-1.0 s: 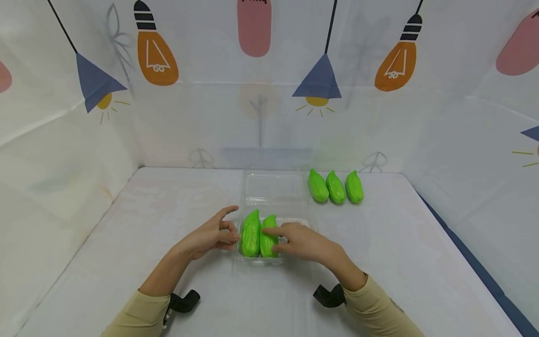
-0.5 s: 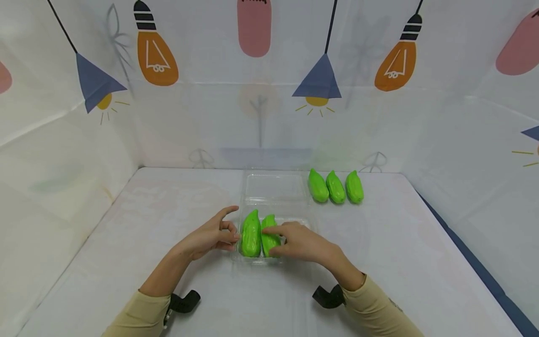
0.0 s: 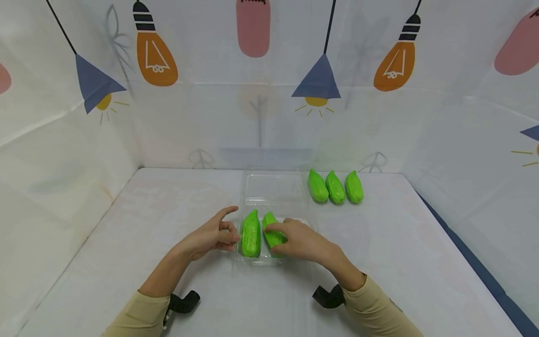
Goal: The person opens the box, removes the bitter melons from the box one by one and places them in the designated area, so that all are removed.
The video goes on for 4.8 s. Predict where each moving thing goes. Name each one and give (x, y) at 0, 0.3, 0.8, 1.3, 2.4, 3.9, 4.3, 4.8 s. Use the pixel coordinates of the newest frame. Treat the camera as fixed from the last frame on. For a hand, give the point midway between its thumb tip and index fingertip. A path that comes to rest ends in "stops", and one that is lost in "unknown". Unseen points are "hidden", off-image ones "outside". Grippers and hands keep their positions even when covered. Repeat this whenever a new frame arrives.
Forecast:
green bitter melon: (274, 233) (274, 230) (275, 227) (282, 216) (300, 195) (340, 177) (349, 174) (360, 175)
right hand: (269, 246) (270, 244) (273, 237) (280, 225) (303, 199) (348, 178) (356, 177) (368, 177)

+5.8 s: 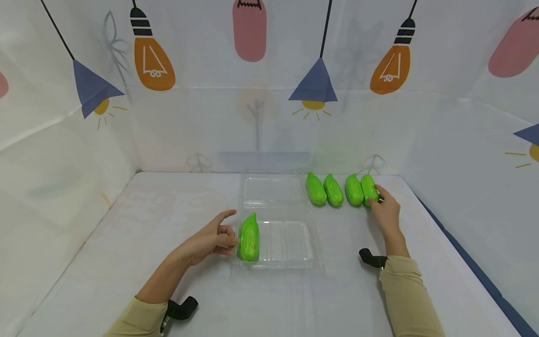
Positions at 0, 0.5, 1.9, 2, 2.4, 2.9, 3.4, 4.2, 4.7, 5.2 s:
right hand: (378, 192) (375, 193) (375, 193) (375, 192) (377, 190) (378, 185) (370, 181) (347, 178) (321, 188) (299, 200)

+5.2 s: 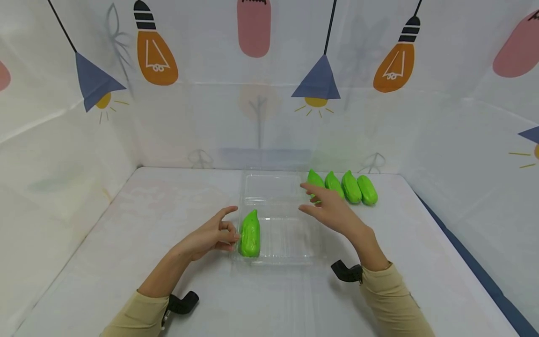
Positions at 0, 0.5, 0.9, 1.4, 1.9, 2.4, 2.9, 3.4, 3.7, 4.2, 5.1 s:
green bitter melon: (250, 235) (250, 235) (250, 235) (250, 235) (250, 234) (250, 234) (252, 233) (257, 231) (260, 230) (265, 228) (279, 213)
right hand: (300, 198) (280, 213) (268, 225) (257, 237) (253, 241) (249, 240) (248, 239) (256, 236) (260, 235) (267, 233) (285, 215)

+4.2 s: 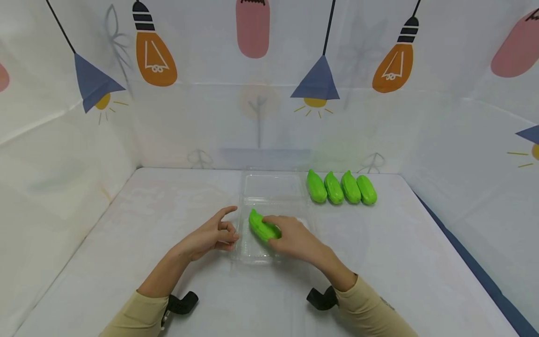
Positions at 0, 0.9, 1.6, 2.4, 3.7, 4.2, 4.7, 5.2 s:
green bitter melon: (264, 228) (279, 213) (291, 196) (311, 186) (352, 183) (368, 182) (377, 180) (382, 182)
right hand: (267, 233) (284, 215) (296, 200) (319, 192) (362, 189) (377, 188) (386, 185) (392, 188)

